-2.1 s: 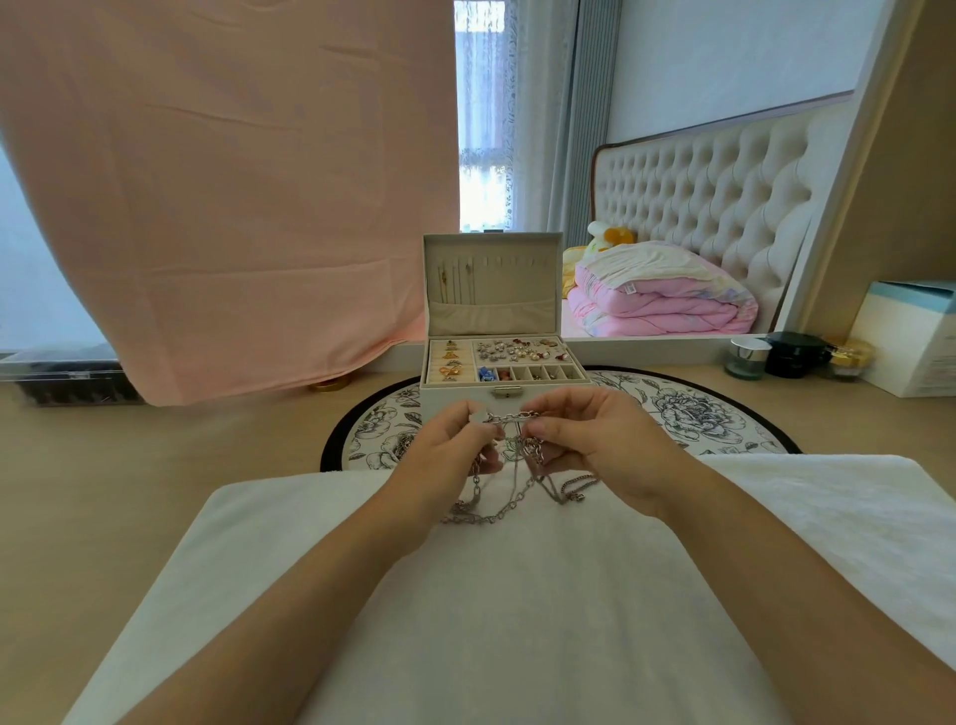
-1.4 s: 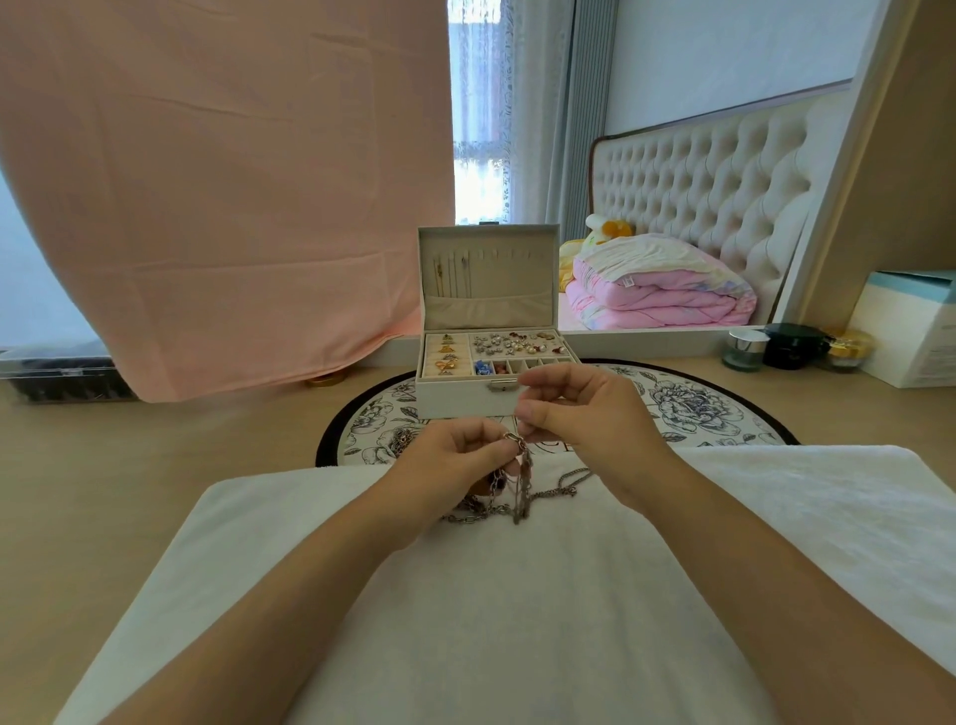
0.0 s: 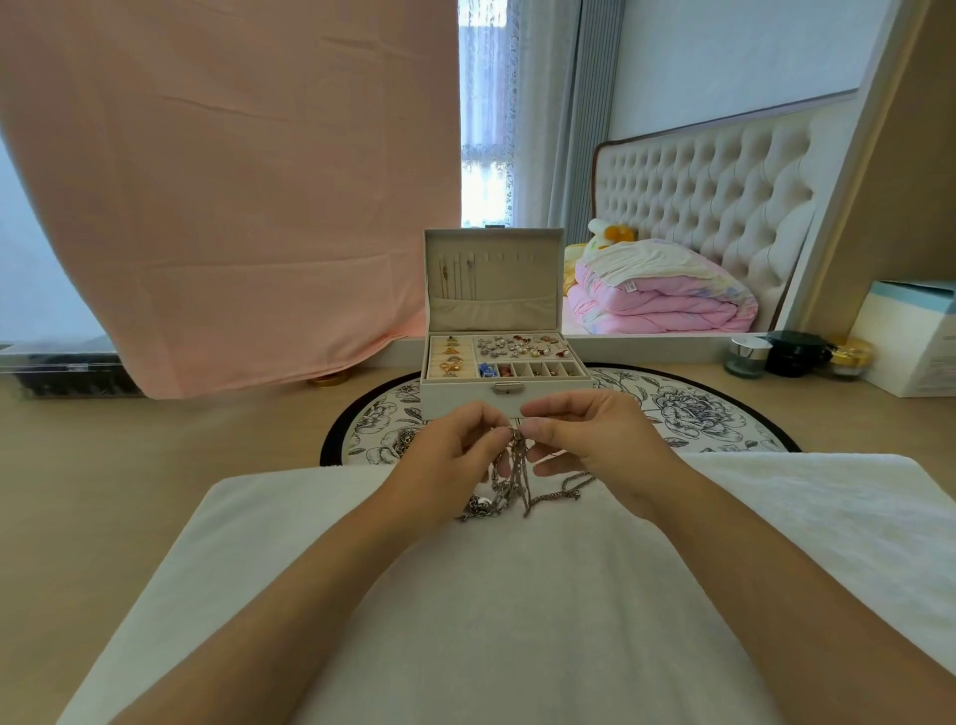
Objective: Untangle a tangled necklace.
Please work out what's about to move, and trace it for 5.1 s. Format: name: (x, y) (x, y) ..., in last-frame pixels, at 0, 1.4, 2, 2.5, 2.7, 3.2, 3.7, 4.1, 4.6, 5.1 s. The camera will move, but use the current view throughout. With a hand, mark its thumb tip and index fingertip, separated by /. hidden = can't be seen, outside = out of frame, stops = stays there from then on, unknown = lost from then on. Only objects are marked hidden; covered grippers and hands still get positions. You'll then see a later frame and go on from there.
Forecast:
tangled silver chain necklace: (512, 475) (524, 467) (520, 476) (509, 486) (516, 477) (514, 467) (549, 448) (545, 477) (547, 465) (533, 480)
left hand: (507, 432)/(511, 442) (521, 431)/(510, 440) (524, 424)/(530, 428) (502, 442)/(506, 445) (512, 435)/(513, 445) (497, 419)/(506, 429) (446, 436)/(462, 458) (497, 444)/(502, 444) (530, 442)/(545, 442) (515, 447)/(515, 462)
right hand: (523, 434)/(522, 416) (537, 415)/(528, 430) (523, 418)/(522, 431) (513, 449)/(523, 462) (519, 424)/(520, 435) (534, 416)/(529, 431) (592, 350)/(578, 370) (547, 390)/(528, 391) (562, 373)/(544, 365) (578, 380)/(571, 397)

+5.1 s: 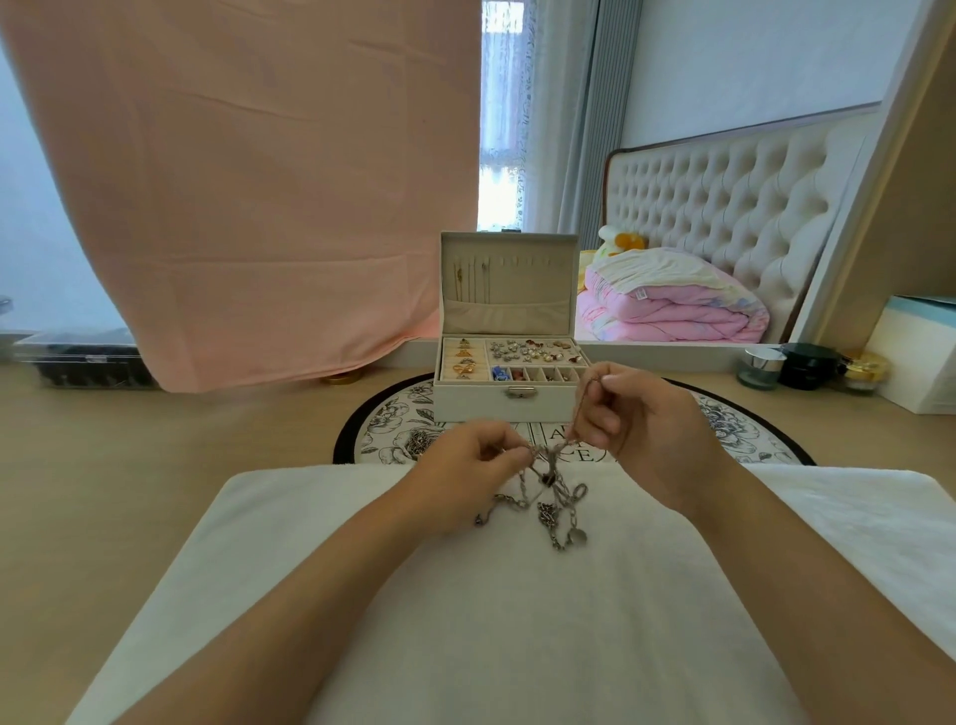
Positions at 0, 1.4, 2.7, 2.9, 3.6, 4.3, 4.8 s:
tangled silver chain necklace: (548, 484) (529, 538) (533, 463) (536, 460) (530, 459) (537, 454) (541, 453)
left hand: (530, 451)/(531, 467) (509, 486)/(527, 474) (503, 370)/(509, 371) (499, 371)/(505, 359) (520, 405)/(524, 405) (526, 430)/(523, 429) (520, 426)/(520, 429)
right hand: (597, 386)/(590, 402) (555, 476)/(540, 469) (543, 448)/(535, 443) (546, 440)/(537, 441) (537, 427)/(530, 436) (565, 392)/(600, 424) (589, 400)/(578, 404)

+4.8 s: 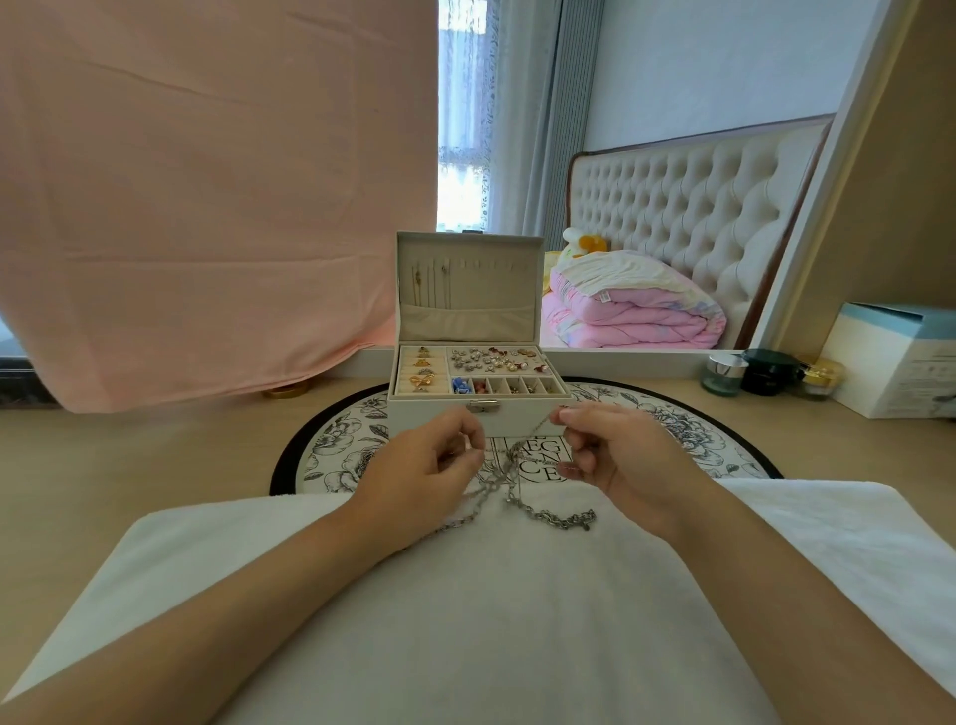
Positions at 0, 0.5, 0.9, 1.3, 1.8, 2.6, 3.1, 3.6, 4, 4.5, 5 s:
tangled silver chain necklace: (505, 478) (487, 504) (484, 507) (516, 502) (503, 503) (517, 502) (516, 499) (466, 535) (478, 537) (467, 503) (492, 509)
left hand: (482, 449)/(482, 453) (485, 432)/(492, 452) (448, 413)/(448, 429) (467, 393)/(480, 418) (401, 342)/(405, 372) (494, 396)/(486, 399) (505, 490)/(530, 481) (378, 511)/(390, 548) (464, 527)/(464, 531) (422, 429)/(416, 450) (487, 505)/(471, 496)
right hand: (556, 419)/(545, 423) (502, 458)/(513, 450) (496, 491)/(496, 478) (535, 494)/(498, 465) (509, 478)/(512, 489) (562, 464)/(519, 454) (522, 475)/(528, 483) (516, 491)/(502, 504) (511, 502)/(507, 503) (553, 450)/(556, 463) (538, 497)/(524, 492)

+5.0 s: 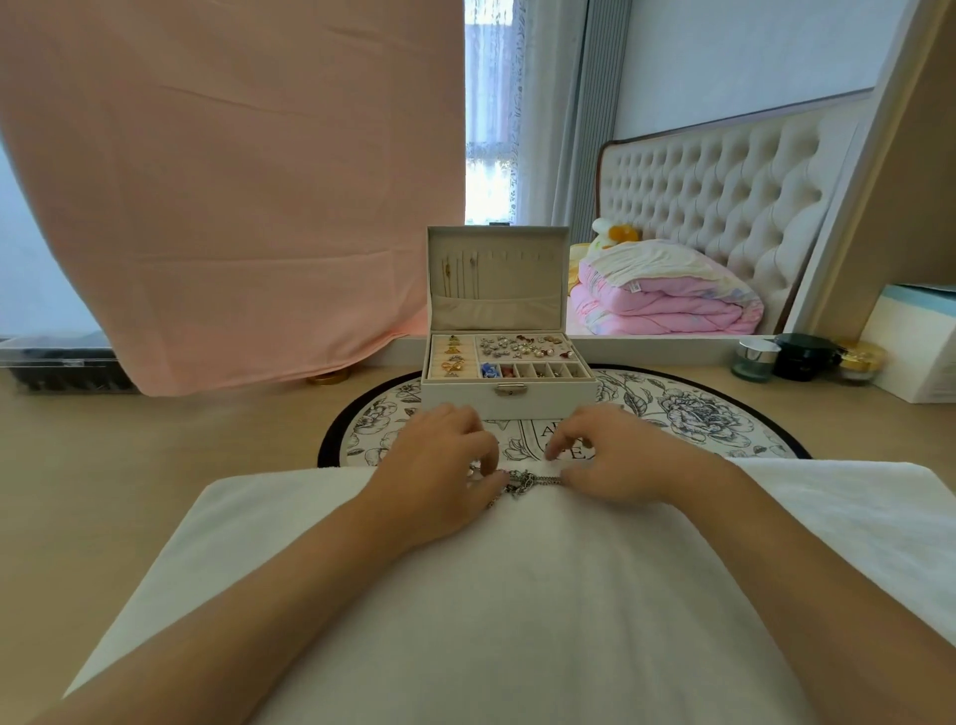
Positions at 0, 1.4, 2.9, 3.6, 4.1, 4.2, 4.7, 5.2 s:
tangled silver chain necklace: (518, 481) (527, 448) (513, 459) (500, 458) (513, 447) (523, 447) (509, 461) (509, 467)
left hand: (513, 476)/(499, 469) (521, 451)/(531, 433) (502, 441)/(512, 438) (496, 432)/(502, 429) (517, 440)/(504, 434) (513, 443)/(512, 450) (494, 437)/(502, 436) (516, 446)/(508, 437)
right hand: (562, 471)/(549, 467) (535, 414)/(540, 437) (519, 433)/(522, 437) (521, 428)/(517, 437) (524, 421)/(517, 431) (527, 411)/(521, 424) (515, 427)/(513, 433) (502, 450)/(508, 433)

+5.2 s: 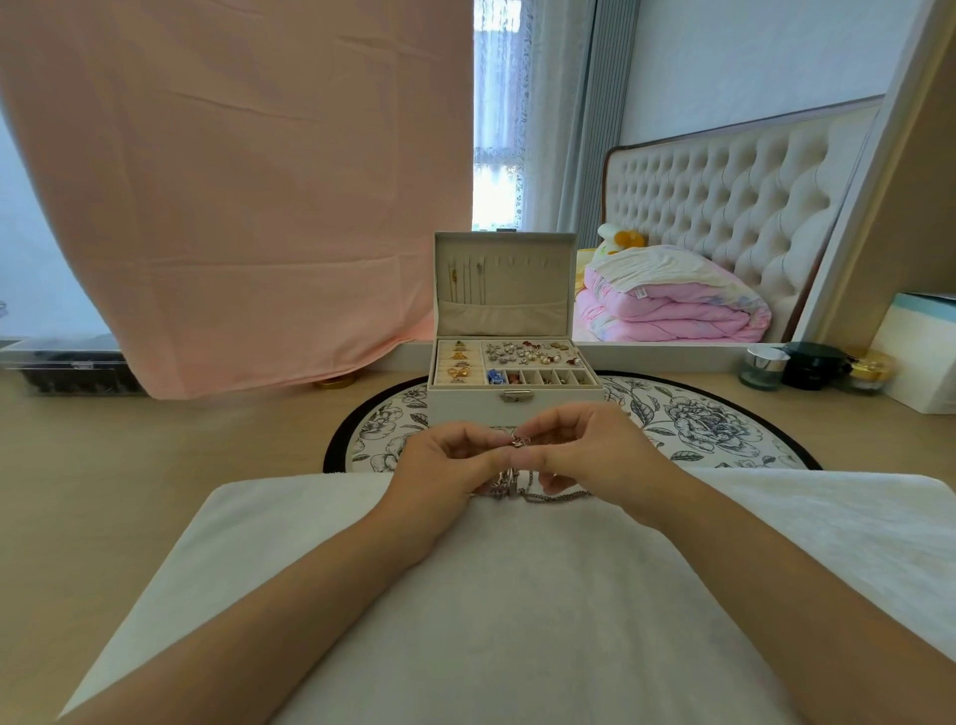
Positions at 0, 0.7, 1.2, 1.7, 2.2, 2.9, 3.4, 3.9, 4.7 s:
left hand: (523, 455)/(514, 445) (505, 440)/(516, 452) (510, 451)/(519, 450) (499, 443)/(495, 474) (517, 450)/(516, 443) (516, 458)/(518, 447) (516, 461)/(514, 443) (507, 465)/(516, 460) (506, 452)/(514, 449)
right hand: (509, 458)/(515, 441) (515, 452)/(513, 444) (526, 444)/(521, 450) (520, 437)/(519, 447) (521, 436)/(517, 450) (515, 433)/(513, 450) (521, 445)/(521, 455) (511, 461)/(517, 466) (517, 438)/(512, 441)

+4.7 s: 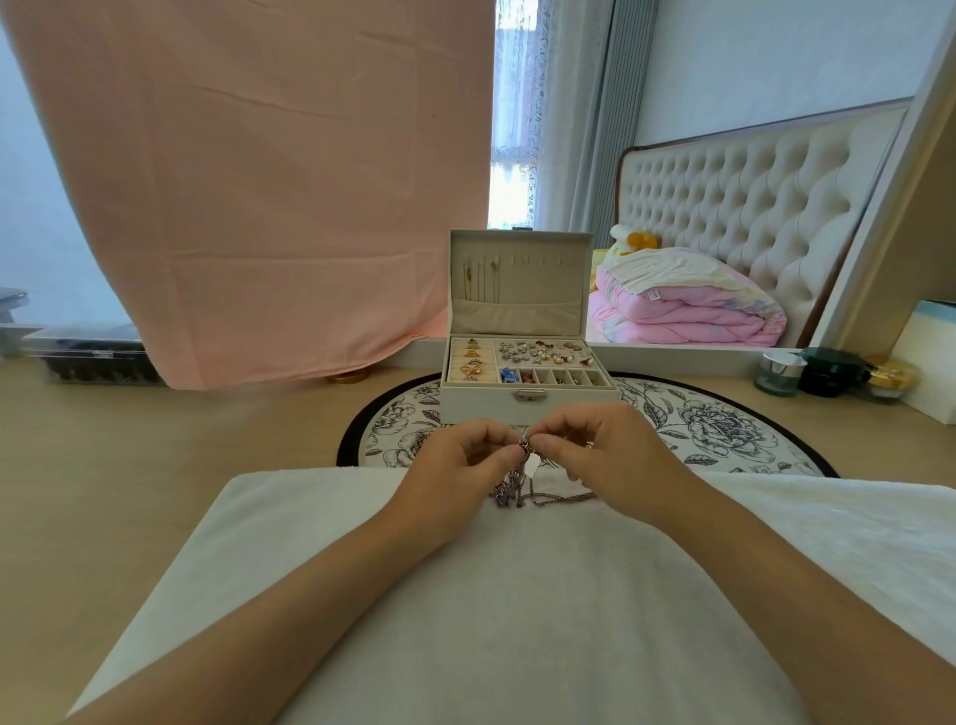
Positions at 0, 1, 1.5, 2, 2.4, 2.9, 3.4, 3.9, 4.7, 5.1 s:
tangled silver chain necklace: (520, 478) (522, 493) (515, 485) (533, 481) (515, 480) (556, 459) (566, 434) (549, 436) (532, 487) (481, 499)
left hand: (520, 451)/(529, 448) (518, 457)/(522, 456) (516, 439)/(516, 446) (530, 451)/(521, 451) (534, 438)/(541, 449) (599, 378)/(597, 391) (544, 356)/(522, 377) (550, 374)/(555, 385) (420, 436)/(425, 453) (404, 480)/(406, 460)
right hand: (532, 437)/(527, 440) (524, 459)/(532, 455) (518, 450)/(520, 437) (536, 448)/(531, 450) (543, 464)/(544, 464) (575, 413)/(568, 412) (614, 335)/(633, 352) (590, 330)/(583, 353) (512, 435)/(470, 411) (525, 494)/(513, 485)

